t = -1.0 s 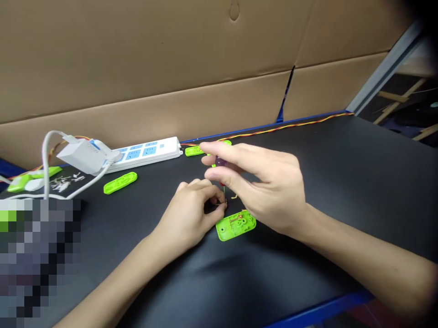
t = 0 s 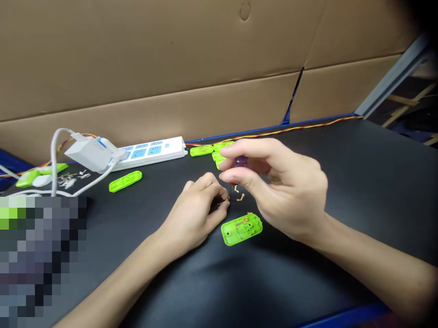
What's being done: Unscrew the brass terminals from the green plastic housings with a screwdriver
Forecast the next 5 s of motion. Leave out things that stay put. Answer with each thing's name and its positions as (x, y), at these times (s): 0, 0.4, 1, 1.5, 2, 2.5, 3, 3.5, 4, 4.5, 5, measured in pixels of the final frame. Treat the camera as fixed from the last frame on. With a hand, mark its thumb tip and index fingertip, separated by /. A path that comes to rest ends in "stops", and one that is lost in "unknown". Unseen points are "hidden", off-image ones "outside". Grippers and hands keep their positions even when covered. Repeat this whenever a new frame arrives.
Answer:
screwdriver with purple and red handle: (237, 175) (235, 180) (237, 179) (239, 178) (263, 150) (257, 158) (266, 157) (263, 159) (267, 157) (257, 174) (259, 176)
green plastic housing with brass contacts: (242, 229) (242, 229) (242, 229) (242, 229) (242, 229) (242, 229) (242, 229) (242, 229) (245, 243) stops
brass terminal with contact arm: (228, 200) (227, 200) hidden hidden (238, 216) (231, 206) (224, 200) (217, 195) (211, 190) hidden hidden
small brass terminal block: hidden hidden hidden hidden (249, 186) (249, 186) (249, 186) (249, 186) (250, 188) (239, 207) (231, 206)
left hand: (226, 202)/(226, 203) (224, 202)/(226, 203) (227, 201)/(230, 200) (226, 199)/(228, 200) (238, 216)/(242, 219) (229, 207)/(230, 208) (209, 189)/(209, 187) (209, 185)/(208, 180) (249, 253)/(241, 239) (233, 208)/(233, 199) (233, 208)/(235, 208)
right hand: (229, 171)/(223, 157) (234, 172)/(220, 157) (229, 178)/(220, 162) (231, 181)/(226, 159) (269, 134)/(271, 117) (257, 147)/(255, 129) (263, 140)/(260, 126) (261, 141)/(256, 131) (265, 138)/(258, 128) (252, 160)/(248, 145) (255, 161)/(250, 146)

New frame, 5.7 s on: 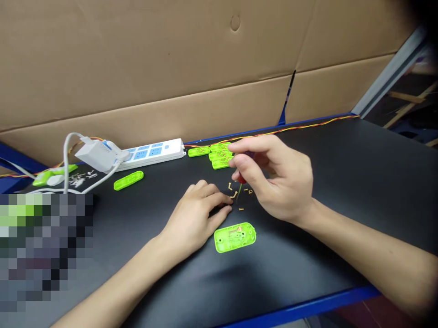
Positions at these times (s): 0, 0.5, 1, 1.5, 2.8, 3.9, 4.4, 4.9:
screwdriver with purple and red handle: (243, 178) (242, 182) (244, 177) (242, 176) (236, 178) stops
tiny brass screw: (241, 209) (241, 209) (241, 209) (241, 209) hidden hidden hidden (228, 207)
left hand: (229, 206)/(232, 206) (223, 206)/(226, 209) (223, 205)/(225, 204) (222, 208)/(223, 210) stops
right hand: (237, 162)/(230, 153) (233, 168)/(225, 164) (241, 162)/(233, 150) (240, 160)/(233, 150) (238, 162)/(233, 154) (234, 166)/(230, 156) (234, 169)/(230, 157) (239, 163)/(233, 153)

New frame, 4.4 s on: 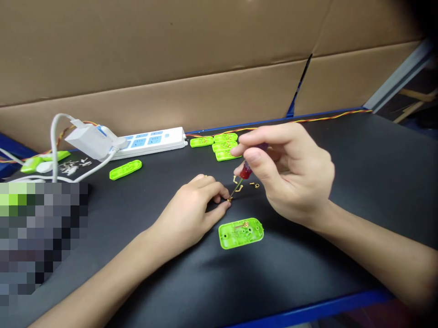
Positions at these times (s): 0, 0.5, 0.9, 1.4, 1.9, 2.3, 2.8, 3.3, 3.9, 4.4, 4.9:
screwdriver with purple and red handle: (246, 171) (248, 170) (253, 170) (250, 174) (253, 168) (251, 167) (249, 169) (236, 178) (238, 169) (233, 175) (232, 176)
right hand: (245, 160)/(241, 145) (252, 152)/(247, 140) (253, 150)/(246, 139) (247, 156)/(241, 146) (256, 142)/(255, 133) (256, 142)/(253, 136) (253, 147)/(249, 137) (240, 173)/(214, 153) (245, 160)/(219, 123) (239, 164)/(215, 124) (238, 162)/(218, 124)

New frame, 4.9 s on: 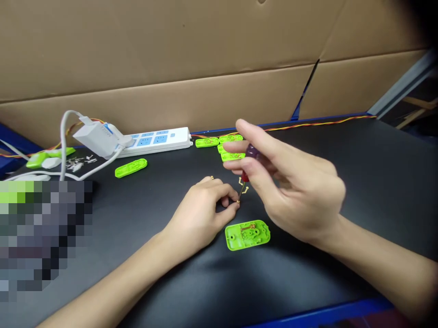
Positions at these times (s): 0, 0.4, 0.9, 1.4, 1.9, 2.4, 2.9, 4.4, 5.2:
bent brass contact strip: (245, 190) (245, 190) (245, 190) (236, 194) (227, 199) (230, 200) (234, 201) (234, 203) (233, 200)
left hand: (235, 204)/(237, 210) (237, 204)/(236, 210) (213, 179)/(221, 177) (218, 193)/(241, 197) (228, 195)/(230, 195) (229, 193)/(223, 197) (232, 197)/(232, 199) (234, 198)/(230, 199) (237, 204)/(236, 203)
right hand: (251, 163)/(234, 125) (252, 163)/(236, 118) (248, 165)/(236, 137) (248, 164)/(236, 141) (250, 163)/(237, 142) (248, 165)/(236, 140) (248, 165)/(237, 144) (246, 167)/(237, 141) (243, 167)/(236, 142)

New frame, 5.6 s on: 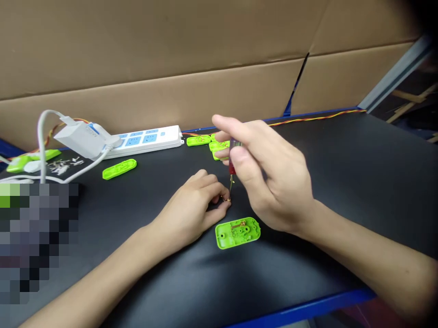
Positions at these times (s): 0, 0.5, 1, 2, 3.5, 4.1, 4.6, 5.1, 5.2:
screwdriver with purple and red handle: (232, 168) (233, 166) (228, 171) (231, 173) (236, 173) (244, 165) (251, 163) (255, 150) (254, 150)
small brass terminal block: (229, 200) (229, 201) (230, 201) (231, 202) (230, 200) (226, 192) (224, 194) (247, 234) (247, 235)
left hand: (227, 201)/(227, 204) (228, 201)/(227, 202) (228, 201)/(227, 202) (226, 200)/(225, 203) (223, 200)/(222, 203) (222, 195)/(223, 196) (222, 195)/(219, 197) (247, 237)/(244, 238) (247, 236)/(244, 239)
right hand: (235, 154)/(212, 127) (236, 155)/(203, 121) (237, 158)/(202, 125) (235, 160)/(211, 124) (230, 163)/(211, 141) (228, 161)/(233, 145) (226, 173)/(228, 142) (258, 128)/(256, 112) (260, 129)/(253, 114)

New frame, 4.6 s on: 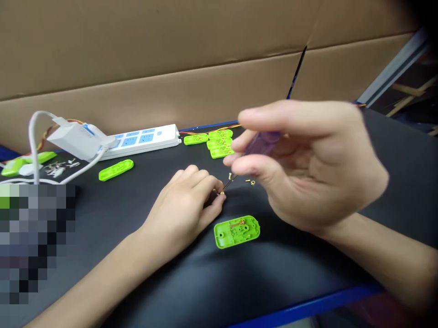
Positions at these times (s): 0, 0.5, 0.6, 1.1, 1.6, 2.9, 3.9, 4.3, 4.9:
screwdriver with purple and red handle: (246, 159) (252, 147) (252, 147) (250, 152) (253, 152) (273, 131) (272, 133) stops
green plastic housing with brass contacts: (237, 231) (237, 231) (237, 231) (241, 225) (238, 220) (235, 222) (197, 140) (199, 146) (199, 146)
small brass terminal block: (222, 193) (246, 233) (246, 234) hidden hidden hidden hidden hidden hidden
left hand: (221, 194)/(218, 196) (246, 236)/(244, 237) (246, 235)/(243, 238) (243, 236)/(248, 237) (239, 229)/(246, 229) (238, 236)/(239, 218) (199, 150)/(193, 146) (140, 151)/(132, 147) (145, 190)/(143, 179)
right hand: (221, 171)/(222, 138) (255, 123)/(252, 107) (256, 125)/(249, 110) (252, 131)/(244, 117) (249, 134)/(241, 120) (277, 102)/(275, 94) (272, 108)/(265, 101) stops

